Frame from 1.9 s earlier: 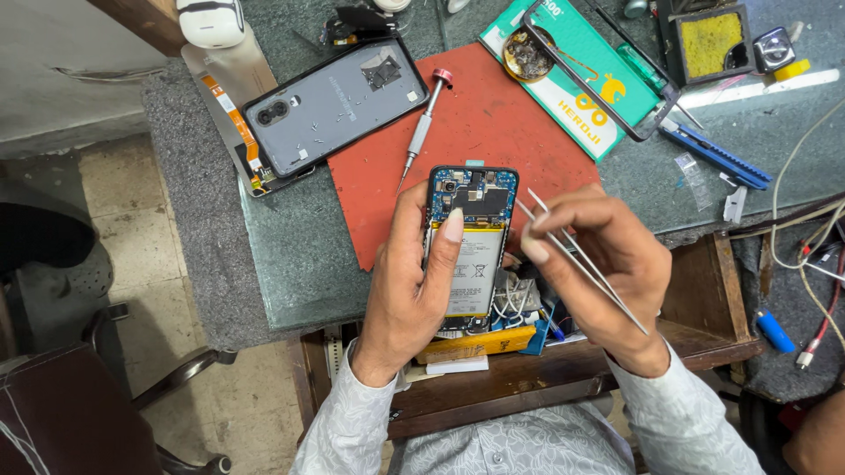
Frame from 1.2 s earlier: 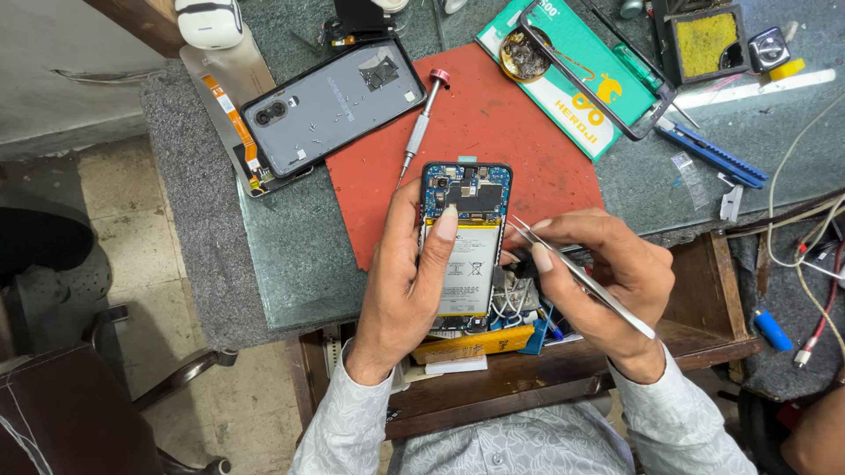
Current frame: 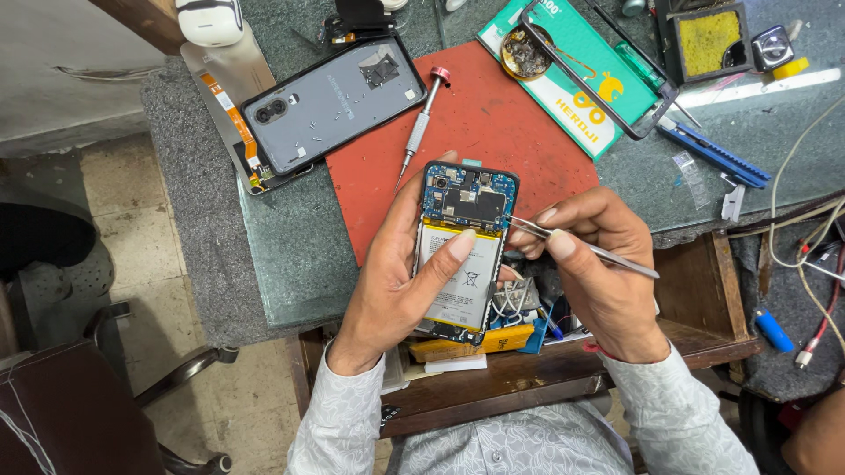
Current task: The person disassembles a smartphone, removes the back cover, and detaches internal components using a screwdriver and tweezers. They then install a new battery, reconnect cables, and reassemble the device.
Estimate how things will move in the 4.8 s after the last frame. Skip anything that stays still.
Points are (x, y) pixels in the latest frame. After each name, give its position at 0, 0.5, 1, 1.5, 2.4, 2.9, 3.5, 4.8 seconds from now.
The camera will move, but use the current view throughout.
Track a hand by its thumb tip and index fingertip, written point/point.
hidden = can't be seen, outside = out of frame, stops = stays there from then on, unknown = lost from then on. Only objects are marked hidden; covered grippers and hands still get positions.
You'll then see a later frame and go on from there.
metal tweezers: (582, 245) (585, 245) (584, 245) (592, 247) (619, 232) (609, 269) (588, 232) (540, 94)
blue phone motherboard: (469, 197) (470, 198) (473, 203) (474, 200) (479, 201) (478, 199) (474, 195) (492, 212)
left hand: (468, 240)/(455, 159) (466, 235)/(463, 167) (467, 240)/(466, 177) (472, 241)/(462, 171) (470, 242)/(463, 168) (470, 237)/(455, 162) (461, 235)/(458, 163) (476, 242)/(466, 176)
right hand: (556, 239)/(555, 222) (560, 236)/(553, 220) (561, 237)/(552, 223) (565, 239)/(558, 223) (571, 237)/(566, 225) (539, 247)/(557, 232) (565, 232)/(552, 223) (495, 160)/(503, 132)

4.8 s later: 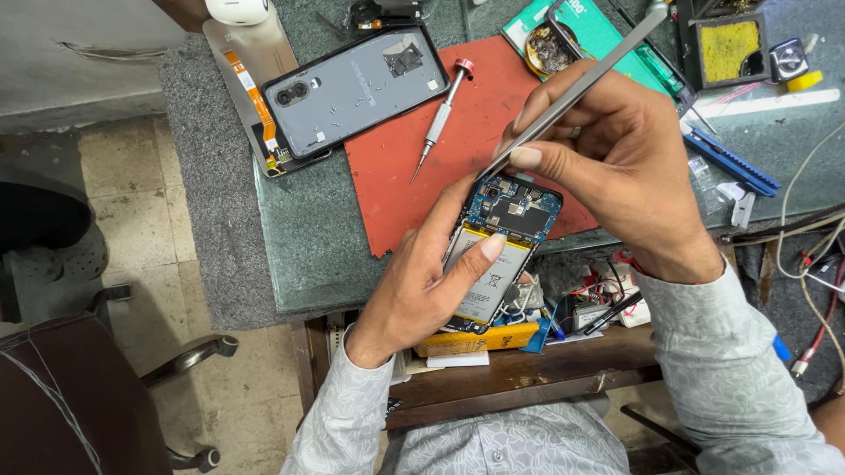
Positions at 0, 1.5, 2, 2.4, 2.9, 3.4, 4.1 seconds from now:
metal tweezers: (572, 92) (548, 87) (675, 181) (564, 238) (570, 245) (571, 249) (575, 282)
left hand: (497, 239)/(487, 173) (501, 240)/(493, 175) (491, 230)/(486, 163) (497, 233)/(484, 160) stops
right hand: (522, 157)/(531, 130) (512, 151)/(512, 134) (605, 195)/(592, 162) (522, 243)/(539, 161) (527, 231)/(535, 163) (523, 231)/(534, 168) (537, 233)/(543, 198)

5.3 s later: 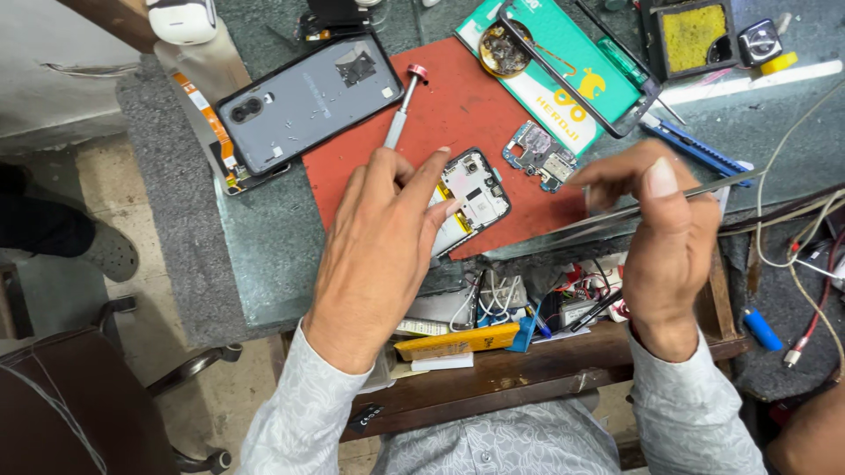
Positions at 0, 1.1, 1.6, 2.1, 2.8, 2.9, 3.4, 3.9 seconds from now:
metal tweezers: (650, 206) (574, 248) (558, 252) (545, 255) (533, 255) (537, 257) (547, 242) (559, 251)
left hand: (454, 207)/(444, 148) (482, 245)/(446, 165) (479, 243)/(445, 166) (480, 242)/(445, 165) (480, 240)/(443, 164) (477, 242)/(443, 164) (482, 248)/(435, 159) (499, 211)/(509, 165)
right hand: (662, 171)/(590, 189) (534, 224)/(536, 204) (531, 232)/(524, 213) (526, 239)/(516, 219) (509, 247)/(507, 223) (509, 248)/(510, 222) (518, 235)/(527, 205) (526, 253)/(539, 214)

